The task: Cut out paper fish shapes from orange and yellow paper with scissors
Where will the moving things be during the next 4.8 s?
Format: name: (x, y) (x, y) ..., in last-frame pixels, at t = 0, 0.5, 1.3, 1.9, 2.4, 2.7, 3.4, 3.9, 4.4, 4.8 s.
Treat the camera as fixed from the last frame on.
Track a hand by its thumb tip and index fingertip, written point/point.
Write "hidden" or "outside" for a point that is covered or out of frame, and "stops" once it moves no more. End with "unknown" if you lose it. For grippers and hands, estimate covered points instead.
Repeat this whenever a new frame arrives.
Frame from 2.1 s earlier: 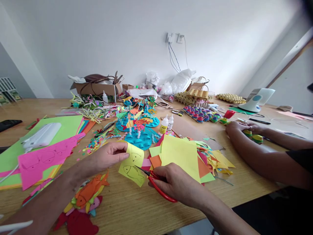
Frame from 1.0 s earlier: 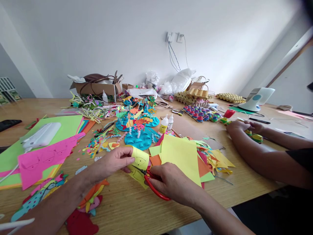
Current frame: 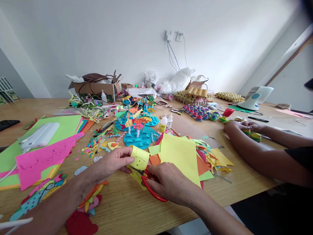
red-handled scissors: (148, 180) (146, 181) (146, 182) (145, 183) (173, 177) (171, 166) (166, 170) (149, 181) stops
yellow paper sheet with fish drawings: (139, 161) (139, 160) (140, 159) (141, 160) (138, 159) (143, 166) (134, 146) (133, 143) (132, 143) (135, 145)
left hand: (139, 159)/(142, 158) (139, 159)/(143, 158) (140, 160)/(143, 160) (139, 160)/(144, 159) (134, 161)/(141, 159) (137, 169)/(142, 174) (135, 155)/(137, 139) (136, 152)/(133, 134) (135, 153)/(132, 135) (137, 156)/(137, 139)
right hand: (147, 179)/(152, 183) (146, 178)/(152, 182) (146, 178)/(151, 180) (145, 177)/(149, 178) (162, 177)/(172, 187) (160, 166)/(163, 172) (156, 168)/(161, 177) (143, 176)/(149, 190) (143, 176)/(149, 189) (143, 173)/(148, 188)

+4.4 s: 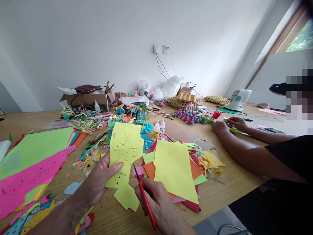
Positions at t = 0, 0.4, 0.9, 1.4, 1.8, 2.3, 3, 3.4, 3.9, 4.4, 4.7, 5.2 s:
red-handled scissors: (142, 191) (142, 189) (142, 190) (142, 190) (143, 189) (143, 191) (144, 191) (145, 192) (145, 196) (145, 204) stops
yellow paper sheet with fish drawings: (124, 153) (127, 155) (127, 158) (129, 159) (130, 163) (130, 166) (130, 171) (130, 171) (129, 175) (127, 182) (127, 186) (126, 187)
left hand: (126, 163)/(124, 144) (129, 166)/(130, 148) (133, 167)/(133, 152) (134, 170)/(135, 157) (135, 173)/(136, 158) (135, 177)/(139, 161) (135, 181)/(139, 169) (134, 182)/(139, 167) (129, 191)/(140, 173) (124, 197)/(139, 181) (124, 200)/(140, 188) (122, 203)/(139, 188)
right hand: (136, 186)/(142, 200) (135, 184)/(142, 199) (135, 183)/(142, 200) (135, 184)/(141, 200) (136, 183)/(141, 200) (135, 186)/(140, 202) (136, 187)/(143, 203) (137, 187)/(140, 204) (137, 191)/(142, 211) (140, 203)/(152, 216) (142, 205)/(155, 217) (140, 208)/(153, 219)

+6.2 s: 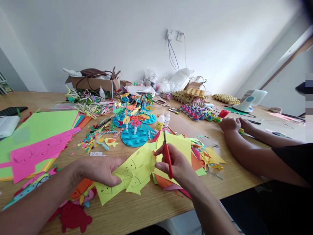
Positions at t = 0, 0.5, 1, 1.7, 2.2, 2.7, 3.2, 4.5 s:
red-handled scissors: (167, 154) (163, 147) (172, 149) (177, 155) (145, 170) (146, 167) stops
yellow paper sheet with fish drawings: (131, 171) (132, 160) (143, 143) (132, 141) (136, 142) (138, 144) stops
left hand: (117, 183)/(136, 184) (121, 164)/(134, 154) (133, 146)/(134, 150) (129, 142)/(129, 145) (130, 145)/(126, 150) (134, 149)/(133, 150) (135, 150)/(135, 156) (136, 152)/(128, 161)
right hand: (154, 164)/(159, 156) (152, 156)/(155, 154) (158, 149)/(161, 149) (167, 149)/(165, 160) (139, 161)/(137, 180) (140, 158)/(136, 176) (142, 160)/(137, 177) (144, 159)/(140, 175)

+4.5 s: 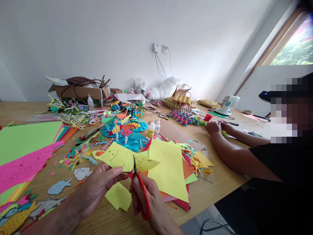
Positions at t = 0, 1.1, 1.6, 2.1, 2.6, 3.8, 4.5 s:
red-handled scissors: (139, 181) (158, 182) (165, 165) (159, 168) (170, 162) (150, 160) (137, 191)
yellow paper sheet with fish drawings: (127, 159) (138, 163) (134, 169) (136, 167) (147, 160) (122, 155) (113, 150)
yellow paper piece with one fish drawing: hidden (116, 153) (103, 155) (106, 161) (123, 198) stops
left hand: (125, 166)/(117, 177) (125, 163)/(126, 163) (108, 167)/(108, 167) (110, 170)/(108, 174) (113, 190)/(101, 198) (128, 166)/(130, 161) (122, 159)/(125, 157)
right hand: (133, 173)/(130, 191) (143, 177)/(146, 183) (151, 170)/(153, 161) (147, 172)/(151, 169) (156, 166)/(159, 162) (137, 161)/(141, 160) (131, 187)/(138, 203)

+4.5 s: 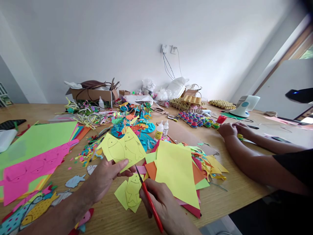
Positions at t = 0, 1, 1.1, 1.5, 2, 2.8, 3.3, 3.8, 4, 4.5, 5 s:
red-handled scissors: (146, 191) (147, 189) (146, 189) (147, 191) (145, 195) (144, 196) (144, 196) (144, 200) (144, 202) (145, 205) (147, 206)
yellow paper sheet with fish drawings: (123, 149) (128, 154) (128, 155) (126, 159) (128, 166) (129, 169) (129, 169) (130, 170) (129, 171) (131, 173) (132, 174)
left hand: (131, 158)/(134, 157) (136, 167)/(134, 172) (135, 168)/(132, 174) (134, 168)/(131, 174) (132, 173)/(133, 173) (132, 174)/(130, 178) (132, 170)/(129, 175) (132, 171)/(131, 175) (132, 172)/(131, 173) (133, 174)/(133, 177) (135, 176)/(134, 182)
right hand: (140, 187)/(147, 203) (140, 185)/(147, 202) (140, 185)/(147, 202) (141, 188)/(151, 204) (140, 190)/(149, 207) (140, 193)/(150, 209) (138, 195)/(146, 210) (134, 193)/(145, 212) (133, 195)/(144, 214) (133, 195)/(138, 213) (136, 192)/(132, 211)

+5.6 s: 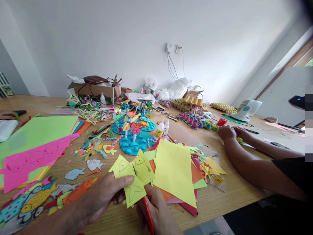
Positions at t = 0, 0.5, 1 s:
red-handled scissors: (146, 205) (146, 204) (169, 186)
yellow paper sheet with fish drawings: (132, 174) (129, 181) (132, 182)
left hand: (136, 178)/(132, 187) (137, 179)/(130, 192) (124, 174)/(123, 169)
right hand: (136, 187)/(125, 205) (136, 185)/(132, 203) (162, 178)/(162, 195)

